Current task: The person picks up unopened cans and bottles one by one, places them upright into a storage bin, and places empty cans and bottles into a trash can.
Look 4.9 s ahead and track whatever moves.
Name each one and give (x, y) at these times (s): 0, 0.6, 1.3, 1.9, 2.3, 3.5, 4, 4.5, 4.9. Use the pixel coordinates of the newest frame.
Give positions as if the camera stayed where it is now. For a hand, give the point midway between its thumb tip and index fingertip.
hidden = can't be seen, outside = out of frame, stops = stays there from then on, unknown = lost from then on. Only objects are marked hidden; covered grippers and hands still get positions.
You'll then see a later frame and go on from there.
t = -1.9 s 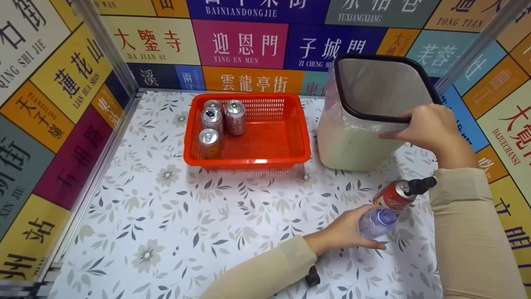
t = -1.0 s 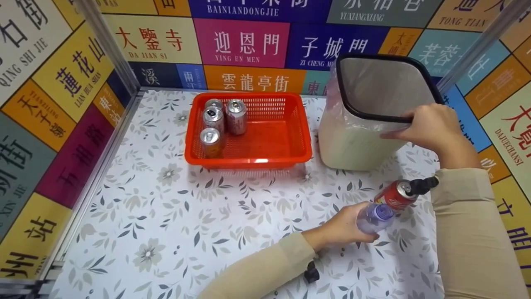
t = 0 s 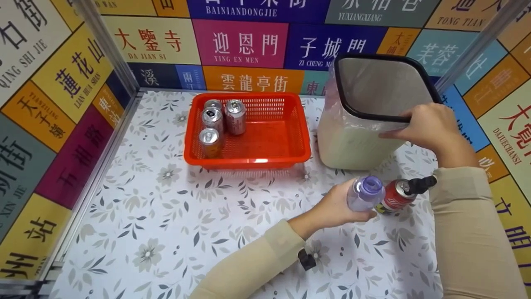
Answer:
clear purple plastic bottle: (364, 195) (362, 178) (354, 142) (343, 92) (352, 69) (383, 50) (391, 57) (394, 61) (395, 62)
left hand: (378, 196) (378, 177) (373, 142) (364, 91) (368, 68) (395, 54) (399, 62) (399, 71) (398, 73)

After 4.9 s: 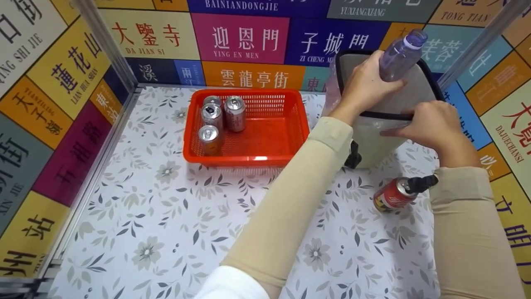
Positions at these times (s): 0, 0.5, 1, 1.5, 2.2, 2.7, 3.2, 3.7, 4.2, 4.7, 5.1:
left hand: (402, 70) (404, 69) (406, 67) (406, 68) (407, 69) (407, 70) (408, 70) (407, 70) (406, 69) (408, 68) (419, 72)

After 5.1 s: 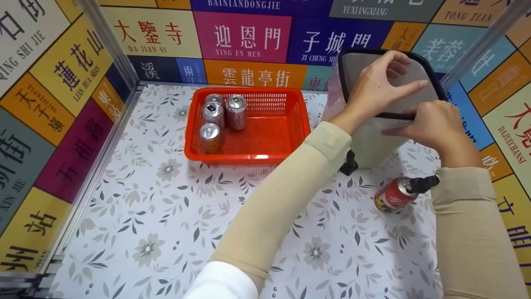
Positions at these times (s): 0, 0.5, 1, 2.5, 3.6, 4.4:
left hand: (421, 72) (426, 102) (410, 145) (401, 179) (409, 188) (402, 188)

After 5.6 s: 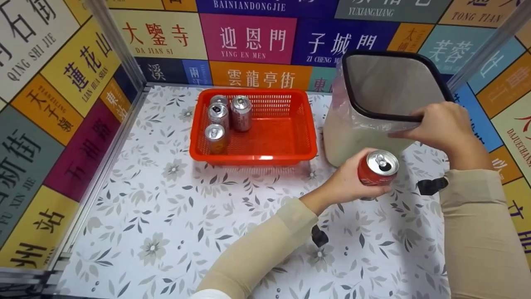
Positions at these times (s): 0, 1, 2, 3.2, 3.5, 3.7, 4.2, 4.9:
red cola can: (375, 173) (363, 105) (373, 61) (394, 68) stops
left hand: (392, 168) (379, 91) (387, 48) (407, 65) (406, 65) stops

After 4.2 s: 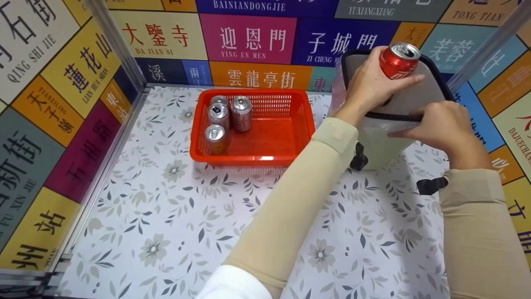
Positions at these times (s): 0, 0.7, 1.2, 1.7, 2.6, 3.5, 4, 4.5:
left hand: (408, 61) (407, 60) (409, 63) (409, 63) (411, 64) (384, 60) (354, 86) (283, 121)

